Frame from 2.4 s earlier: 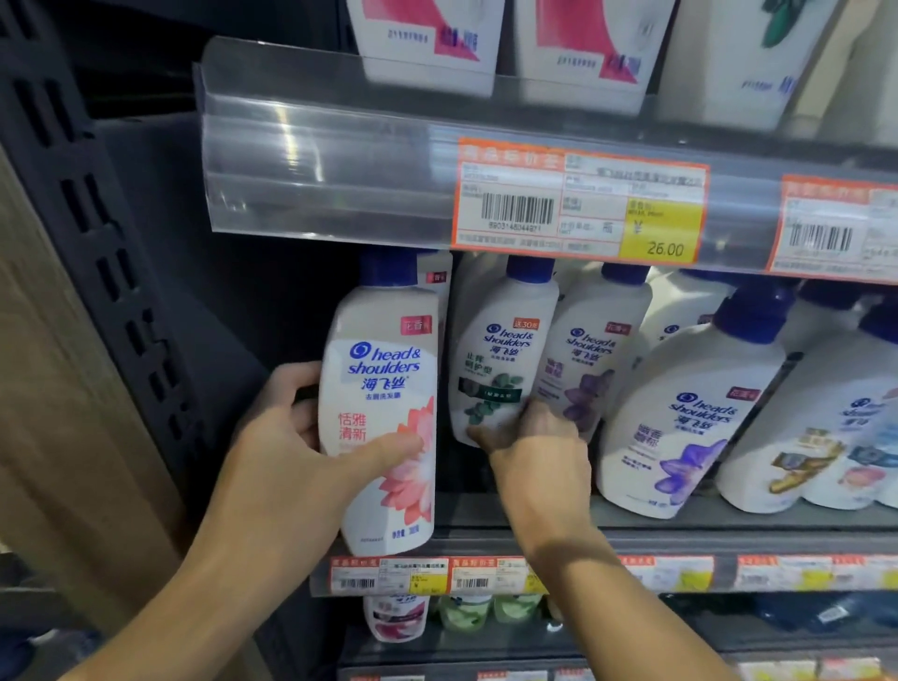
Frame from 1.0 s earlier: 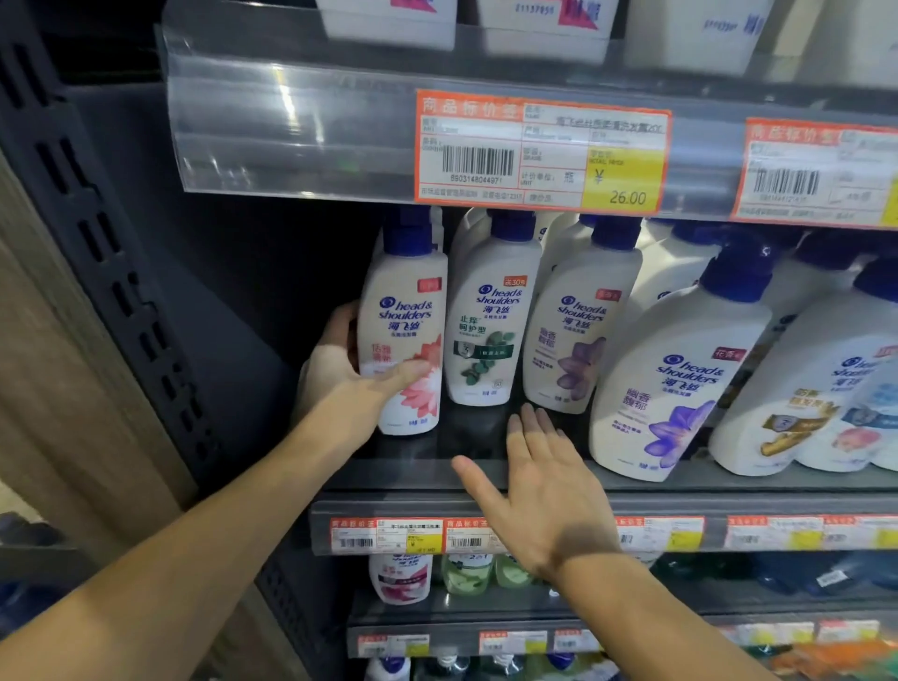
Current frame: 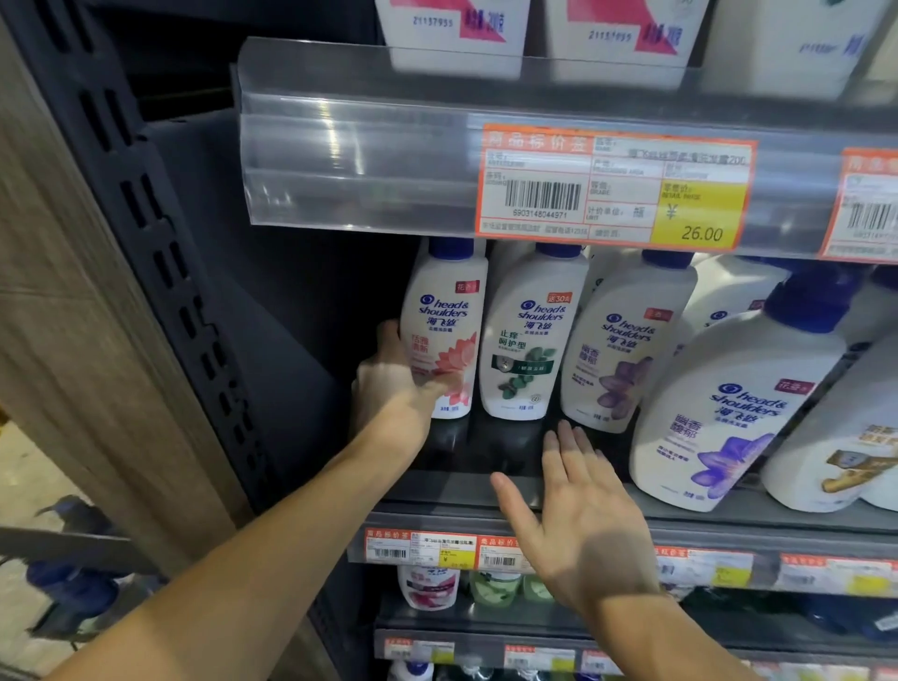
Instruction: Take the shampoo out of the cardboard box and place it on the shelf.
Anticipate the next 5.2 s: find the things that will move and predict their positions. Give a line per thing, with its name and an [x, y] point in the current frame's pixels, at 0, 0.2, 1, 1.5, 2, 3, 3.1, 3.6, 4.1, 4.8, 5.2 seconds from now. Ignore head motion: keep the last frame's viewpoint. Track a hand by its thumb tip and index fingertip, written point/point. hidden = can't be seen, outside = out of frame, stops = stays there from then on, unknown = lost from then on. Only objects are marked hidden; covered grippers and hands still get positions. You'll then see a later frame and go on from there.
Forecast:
white pump shampoo bottle with pink flower: [443, 326] [445, 324] [479, 338] stops
white pump shampoo bottle with green leaves: hidden hidden hidden outside outside outside outside outside outside outside [573, 653]
left hand: [463, 378]/[408, 336] [461, 376]/[408, 331] [467, 410]/[419, 353] outside outside outside outside outside outside outside outside/[339, 553]
right hand: [502, 474]/[547, 421] [503, 474]/[546, 423] [496, 476]/[548, 429] outside outside outside outside outside outside outside outside/[613, 578]

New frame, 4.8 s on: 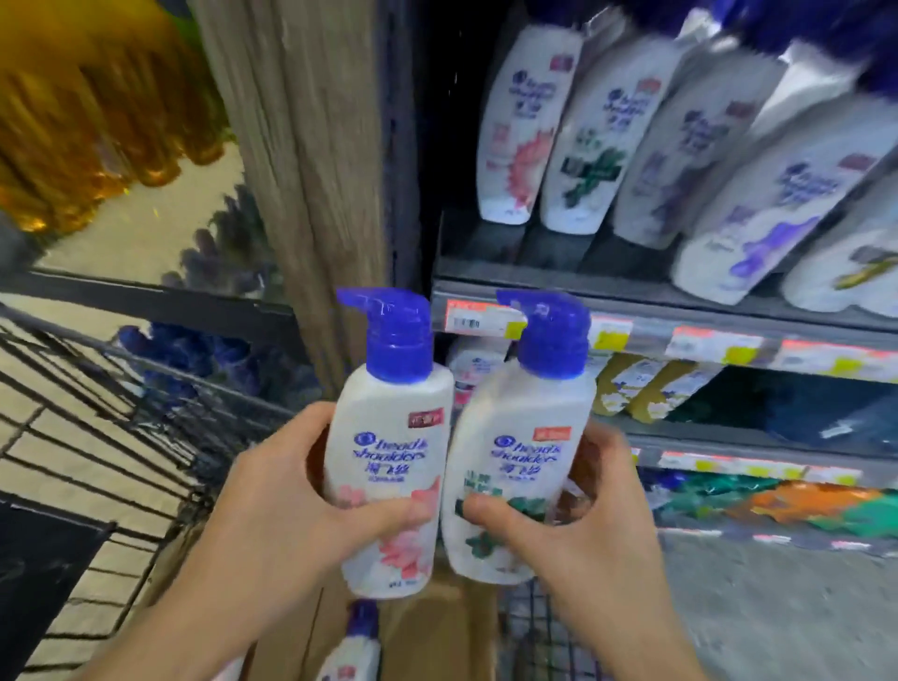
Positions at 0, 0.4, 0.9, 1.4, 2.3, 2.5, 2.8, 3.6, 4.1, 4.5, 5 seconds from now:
white pump shampoo bottle with pink flower: [389, 463] [530, 263] [526, 182] [520, 153] [517, 139] [513, 146] [502, 149] [512, 149] [528, 120] stops
white pump shampoo bottle with green leaves: [516, 456] [678, 277] [622, 175] [606, 154] stops
left hand: [432, 526]/[386, 424] [574, 350]/[498, 223] [565, 226]/[494, 158] [561, 199]/[502, 120] [557, 171]/[508, 100] [548, 178]/[505, 111] [537, 184]/[487, 124] [523, 201]/[486, 164] [488, 407]/[463, 334] [272, 597]/[243, 545] outside/[207, 643]
right hand: [464, 528]/[540, 431] [603, 362]/[704, 248] [582, 212]/[645, 157] [570, 186]/[618, 146] [559, 255]/[625, 222] [559, 263]/[611, 231] [558, 259]/[613, 231] [555, 261]/[608, 238] [526, 328]/[581, 273] [275, 659]/[325, 571] outside/[343, 667]

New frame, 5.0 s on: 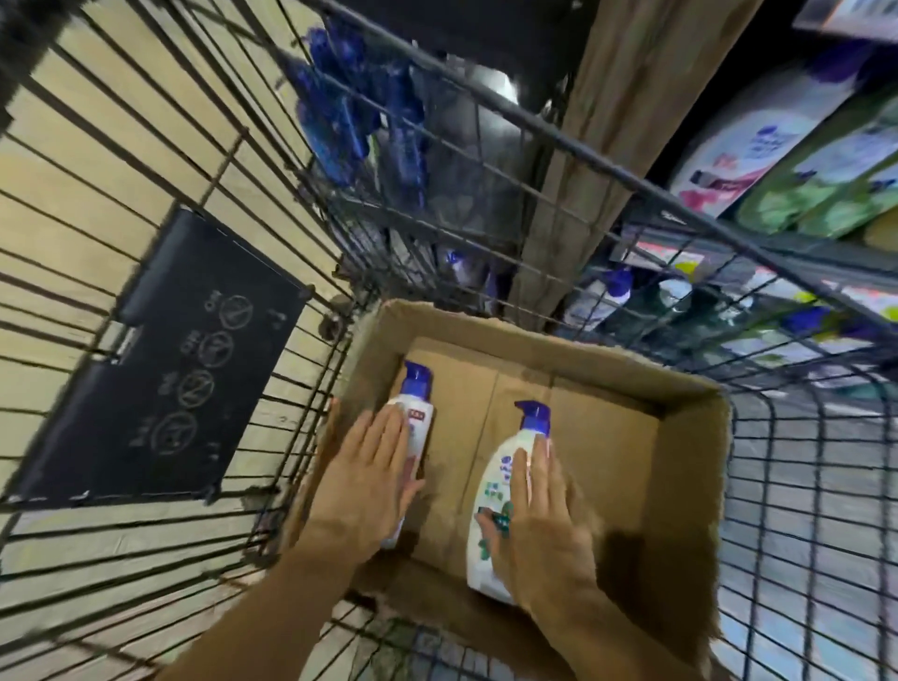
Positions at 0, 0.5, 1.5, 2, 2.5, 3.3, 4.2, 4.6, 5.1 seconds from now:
white pump shampoo bottle with pink flower: [404, 449] [424, 480] [732, 334] hidden hidden hidden outside outside outside
white pump shampoo bottle with green leaves: [504, 503] [502, 503] [891, 370] hidden hidden outside outside stops
left hand: [421, 474]/[403, 408] [458, 481]/[410, 425] [772, 407]/[722, 233] unknown
right hand: [477, 521]/[526, 454] [487, 502]/[531, 460] [776, 431]/outside unknown

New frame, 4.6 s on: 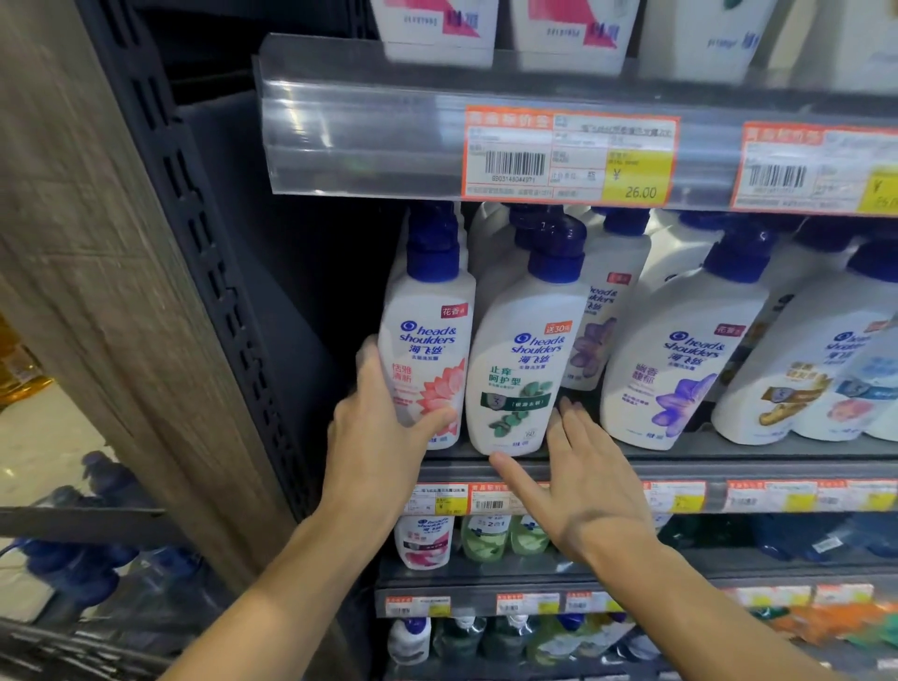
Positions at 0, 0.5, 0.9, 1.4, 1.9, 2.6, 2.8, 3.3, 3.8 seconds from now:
left hand: [450, 412]/[391, 334] [462, 467]/[365, 382] [470, 506]/[402, 400] [614, 590]/[462, 320] unknown
right hand: [499, 450]/[550, 392] [499, 452]/[548, 399] [508, 455]/[551, 406] [603, 513]/[637, 392] unknown

